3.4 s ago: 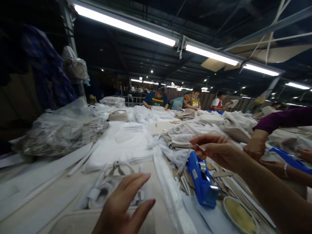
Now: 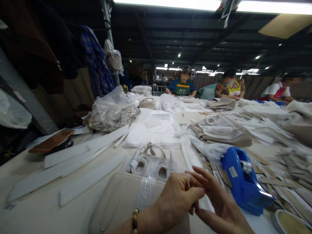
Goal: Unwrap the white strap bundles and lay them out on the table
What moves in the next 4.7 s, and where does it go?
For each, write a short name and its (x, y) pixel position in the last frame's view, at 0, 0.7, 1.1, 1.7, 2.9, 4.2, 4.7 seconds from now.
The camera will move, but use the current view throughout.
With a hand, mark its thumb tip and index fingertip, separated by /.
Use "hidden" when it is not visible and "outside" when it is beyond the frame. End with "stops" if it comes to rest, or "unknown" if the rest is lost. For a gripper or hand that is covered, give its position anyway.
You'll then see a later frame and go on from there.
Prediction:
white and brown hang tags on a string: (194, 192) (193, 173) (174, 154) (173, 155) (173, 167) (164, 173) (163, 170)
left hand: (202, 190)/(202, 195) (164, 149)/(165, 151) (163, 141)/(164, 143) unknown
right hand: (195, 206)/(192, 172) (181, 148)/(185, 156) (161, 146)/(164, 149) (162, 149)/(164, 149) (164, 160)/(164, 154) (161, 158)/(162, 151) (165, 153)/(162, 153)

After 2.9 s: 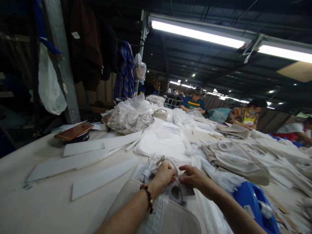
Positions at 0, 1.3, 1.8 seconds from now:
white and brown hang tags on a string: (187, 189) (178, 192) (177, 189)
left hand: (177, 168)/(176, 171) (170, 172)/(171, 172) (169, 176)/(170, 171)
right hand: (178, 178)/(177, 171) (177, 175)/(176, 167) (180, 170)/(176, 169)

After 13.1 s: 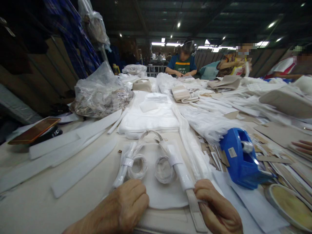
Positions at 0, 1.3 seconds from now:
beige handbag with white-wrapped coiled straps: (161, 213) (147, 200)
left hand: (136, 200)/(140, 222) (119, 195)/(117, 195)
right hand: (202, 201)/(198, 205) (174, 189)/(171, 187)

